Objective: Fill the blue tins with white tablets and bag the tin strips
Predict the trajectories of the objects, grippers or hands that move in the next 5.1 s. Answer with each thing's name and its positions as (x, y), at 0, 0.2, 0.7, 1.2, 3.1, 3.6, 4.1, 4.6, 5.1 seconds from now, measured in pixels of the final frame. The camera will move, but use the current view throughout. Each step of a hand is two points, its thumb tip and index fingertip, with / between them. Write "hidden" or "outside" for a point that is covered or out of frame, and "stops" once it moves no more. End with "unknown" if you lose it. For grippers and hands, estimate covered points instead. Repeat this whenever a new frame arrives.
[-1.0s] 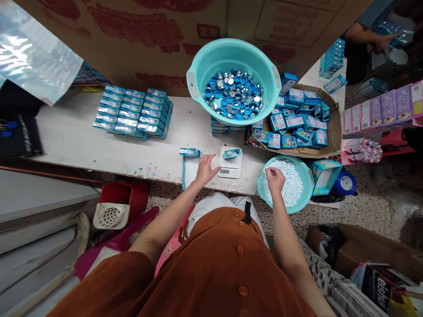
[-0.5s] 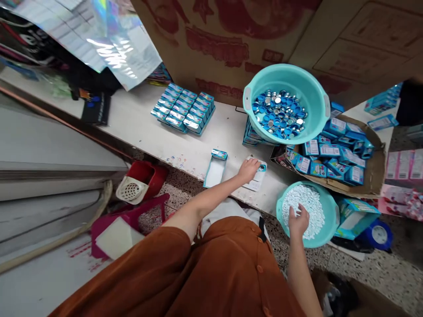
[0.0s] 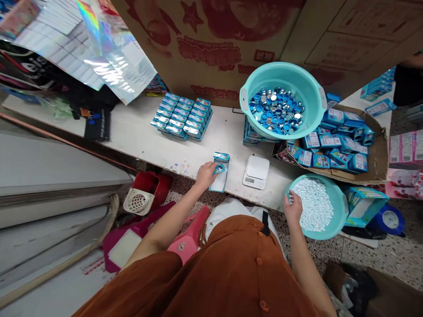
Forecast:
blue tin: (219, 169) (213, 168) (213, 165) (220, 161) hidden (235, 164) stops
blue tin: hidden hidden hidden hidden (296, 154) (327, 180) (314, 197) (318, 201) (323, 210)
handful of white tablets: hidden hidden hidden hidden hidden hidden hidden (339, 212) (355, 215)
left hand: (217, 174)/(219, 167) (217, 173)/(211, 168) (218, 164)/(212, 166) (218, 165)/(214, 166) (293, 156)/(299, 149) (331, 185)/(328, 176) (315, 191)/(305, 189) (321, 212)/(312, 197) (312, 210)/(324, 205)
right hand: (286, 196)/(289, 192) (283, 197)/(285, 192) (280, 199)/(279, 196) (284, 206)/(282, 204) unknown

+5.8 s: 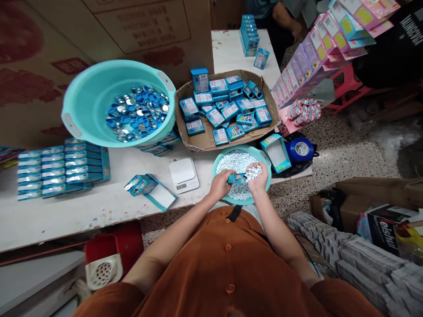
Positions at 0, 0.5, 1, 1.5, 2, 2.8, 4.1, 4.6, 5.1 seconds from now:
blue tin: (237, 178) (239, 179) (240, 178) (239, 175) (241, 176) (241, 177) (223, 186) (227, 182) (234, 183)
left hand: (228, 184)/(237, 174) (232, 184)/(238, 174) (234, 184)/(239, 173) (234, 182)/(238, 171) (236, 181)/(240, 171) (237, 182)/(241, 172) (225, 190)/(222, 181) (228, 186)/(227, 177) (231, 187)/(237, 177)
right hand: (260, 161)/(258, 168) (260, 161)/(257, 167) (261, 162)/(255, 167) (261, 160)/(254, 167) (262, 157)/(255, 165) (259, 165)/(247, 169) (232, 177)/(234, 176) (253, 160)/(249, 162) (258, 161)/(251, 169)

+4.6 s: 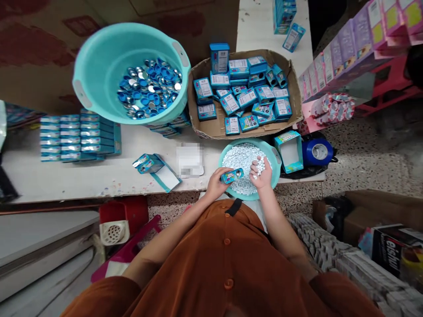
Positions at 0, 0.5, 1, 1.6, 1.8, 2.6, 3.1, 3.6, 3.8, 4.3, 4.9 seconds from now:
blue tin: (232, 176) (239, 178) (243, 177) (246, 177) (248, 179) (224, 180) (204, 183) (183, 205) (169, 205) (153, 185) (154, 183)
handful of white tablets: (258, 166) (258, 171) (259, 173) (270, 173) (270, 174) hidden hidden hidden hidden hidden hidden
left hand: (233, 180)/(234, 170) (236, 182)/(244, 172) (242, 182)/(246, 172) (249, 181)/(249, 172) (251, 182)/(250, 172) (227, 185)/(224, 175) (202, 199)/(196, 182) (174, 212)/(181, 204) (169, 211)/(169, 201) (154, 190)/(151, 181) (155, 187)/(151, 178)
right hand: (264, 157)/(259, 159) (270, 160)/(260, 167) (274, 160)/(265, 169) (280, 162)/(275, 170) (276, 164)/(270, 168) (256, 171)/(257, 172) (211, 179)/(203, 177) (185, 192)/(185, 193) (192, 186)/(193, 179) (194, 183)/(197, 170) (194, 186)/(196, 170)

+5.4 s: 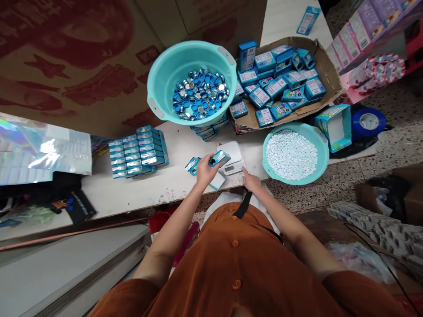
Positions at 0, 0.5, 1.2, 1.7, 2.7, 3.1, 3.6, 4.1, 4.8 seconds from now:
blue tin: (219, 158) (216, 160) (229, 154) stops
open blue display box: (213, 179) (213, 179) (213, 179) (213, 179) (213, 179) (208, 173) (205, 173) (208, 173) (210, 172)
handful of white tablets: hidden hidden hidden hidden hidden (280, 153) (230, 144) (223, 145) (221, 146)
left hand: (220, 162)/(215, 155) (219, 164)/(213, 157) (229, 156)/(227, 148) (218, 179)/(210, 169) (215, 193)/(213, 189) (218, 187)/(217, 183) (219, 170)/(218, 165) (218, 178)/(218, 174) (217, 177)/(217, 174)
right hand: (244, 177)/(244, 166) (243, 177)/(241, 164) (252, 180)/(251, 172) (289, 163)/(287, 158) (291, 147)/(290, 154) (282, 145)/(280, 144) (230, 133)/(230, 138) (223, 134)/(224, 141) (222, 136)/(220, 142)

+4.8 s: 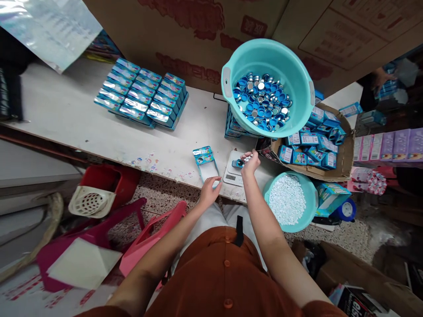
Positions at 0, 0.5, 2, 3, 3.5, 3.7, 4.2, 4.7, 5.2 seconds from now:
handful of white tablets: hidden hidden hidden hidden (282, 191) (266, 175) (249, 162) (247, 162) hidden
left hand: (221, 183)/(222, 179) (220, 183)/(221, 179) (219, 184)/(220, 181) (216, 193)/(216, 189) (216, 192)/(216, 188) (213, 192)/(213, 188) (203, 194)/(203, 191) stops
right hand: (254, 151)/(248, 155) (254, 151)/(248, 155) (255, 155)/(246, 158) (284, 193)/(281, 197) (291, 183)/(287, 190) (275, 166)/(271, 173) (262, 152)/(252, 156) (263, 153)/(249, 157) (262, 153)/(248, 157)

